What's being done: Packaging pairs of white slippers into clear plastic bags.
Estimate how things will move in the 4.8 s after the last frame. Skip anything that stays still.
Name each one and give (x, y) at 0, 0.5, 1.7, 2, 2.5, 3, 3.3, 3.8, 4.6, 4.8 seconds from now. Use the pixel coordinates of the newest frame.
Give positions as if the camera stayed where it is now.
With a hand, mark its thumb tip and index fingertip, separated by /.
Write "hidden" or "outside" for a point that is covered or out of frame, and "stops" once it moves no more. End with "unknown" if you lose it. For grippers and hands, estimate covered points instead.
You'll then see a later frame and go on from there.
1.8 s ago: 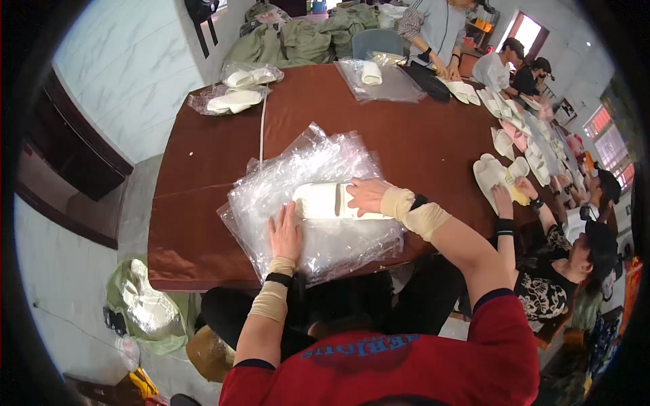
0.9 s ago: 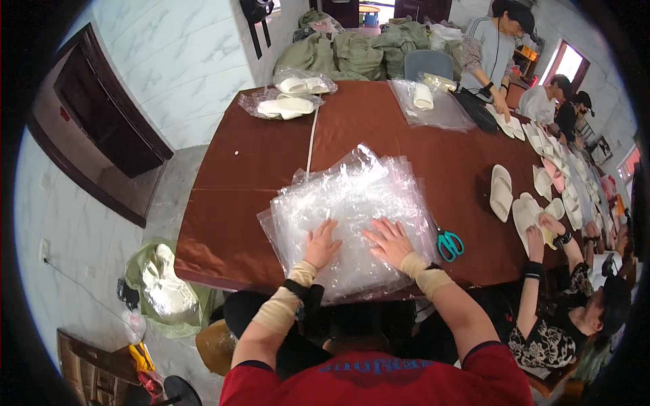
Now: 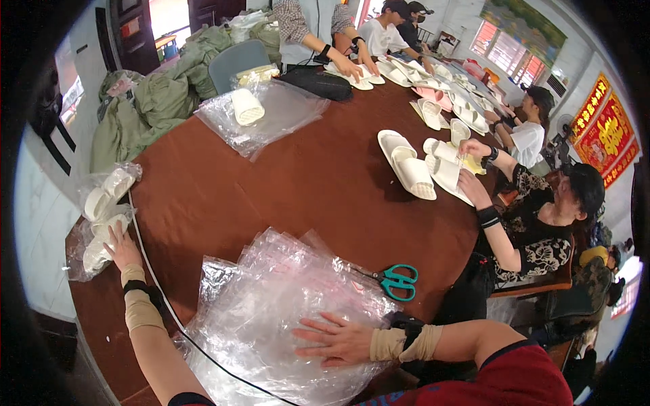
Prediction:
white slipper: (101, 249) (70, 264) (329, 382) (337, 388) (337, 388) (337, 388) (332, 352) (431, 277) (332, 402) (332, 402)
white slipper: (112, 232) (104, 226) outside outside outside (279, 405) (281, 358) (349, 275) (324, 361) (316, 323)
clear plastic bag: (99, 246) (90, 257) (294, 364) (301, 360) (297, 358) (293, 366) (293, 361) (287, 356) stops
left hand: (131, 242)/(126, 231) (47, 267)/(33, 248) (268, 400)/(239, 397) (268, 395)/(237, 394) (271, 398)/(240, 398) (274, 393)/(245, 389) (272, 389)/(244, 389) (272, 386)/(245, 388) (259, 385)/(234, 382) (261, 380)/(237, 375)
right hand: (325, 365)/(299, 350) (327, 360)/(301, 350) (327, 323)/(309, 307) (347, 281)/(340, 278) (337, 323)/(321, 311) (316, 353)/(305, 326) (325, 303)/(319, 293) (421, 229)/(422, 211) (350, 308)/(335, 311) (341, 285)/(325, 276)

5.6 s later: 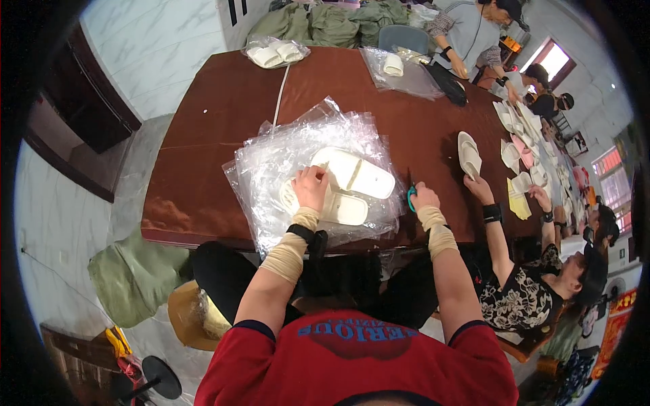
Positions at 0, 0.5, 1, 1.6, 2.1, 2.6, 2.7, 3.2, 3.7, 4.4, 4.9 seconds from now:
white slipper: (329, 205) (329, 205) (329, 205) (329, 205) (329, 205) (329, 205) (329, 205) (329, 205) (316, 203) (323, 203) (321, 203)
teal-handled scissors: (411, 191) (363, 177) (368, 180) (343, 171) (398, 178) (403, 201) (403, 201) (403, 201) (403, 201) (401, 198) (395, 206)
left hand: (325, 177)/(322, 176) (328, 175)/(326, 175) (334, 170)/(332, 173) (331, 177)/(327, 178) (319, 176)/(317, 175) (278, 176)/(282, 176) (280, 183)/(282, 184) (289, 191)/(288, 190) (319, 213)/(326, 201) (332, 228)/(334, 219) (334, 219)/(336, 208)
right hand: (411, 196)/(419, 186) (380, 181)/(374, 164) (383, 184)/(373, 165) (356, 185)/(347, 167) (395, 185)/(397, 168) (350, 192)/(348, 190) (334, 188)/(332, 185) (333, 220)/(328, 219) (342, 211)/(343, 204) (404, 206)/(410, 191) (405, 204)/(408, 191)

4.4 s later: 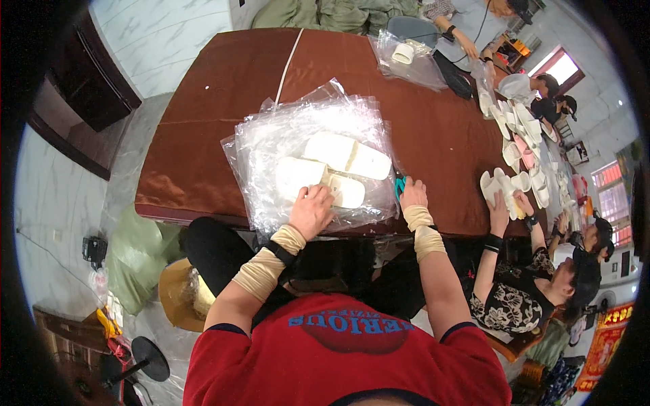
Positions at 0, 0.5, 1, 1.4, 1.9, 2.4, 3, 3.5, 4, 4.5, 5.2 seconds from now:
white slipper: (320, 184) (318, 184) (319, 182) (321, 182) (322, 181) (321, 182) (321, 182) (321, 179) (326, 192) (439, 148) (356, 143)
white slipper: (348, 155) (348, 155) (348, 155) (348, 155) (348, 155) (348, 155) (335, 149) (365, 197) (324, 185) (438, 141) (356, 134)
teal-handled scissors: (399, 184) (393, 191) (395, 192) (393, 191) (361, 187) (407, 192) (417, 192) stops
left hand: (328, 210)/(331, 200) (330, 201)/(334, 190) (328, 204)/(332, 193) (330, 201)/(331, 194) (335, 193)/(335, 192) (167, 216)/(167, 214) (170, 272)/(161, 269) (290, 183)/(288, 164) (292, 185)/(276, 163) (295, 183)/(284, 159) (249, 190)/(249, 171)
right hand: (402, 193)/(408, 178) (403, 191)/(407, 178) (393, 198)/(403, 184) (395, 203)/(399, 182) (368, 198)/(368, 178) (406, 179)/(412, 176) (359, 145)/(352, 146) (378, 204)/(377, 190) (337, 196)/(336, 183) (440, 147)/(449, 141) (383, 148)/(382, 128)

